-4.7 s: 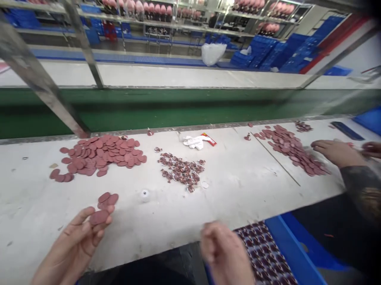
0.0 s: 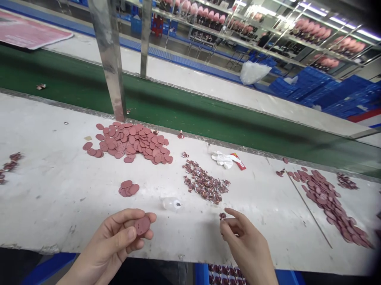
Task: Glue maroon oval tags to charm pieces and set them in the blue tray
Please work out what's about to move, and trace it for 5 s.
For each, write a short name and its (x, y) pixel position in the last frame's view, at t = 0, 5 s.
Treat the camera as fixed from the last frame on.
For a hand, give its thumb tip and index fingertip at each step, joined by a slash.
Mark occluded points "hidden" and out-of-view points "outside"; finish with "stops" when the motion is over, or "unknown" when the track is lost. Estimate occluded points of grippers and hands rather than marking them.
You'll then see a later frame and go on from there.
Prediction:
maroon oval tag: (142, 226) outside
small shiny maroon charm: (223, 216) outside
right hand: (221, 218)/(221, 213) outside

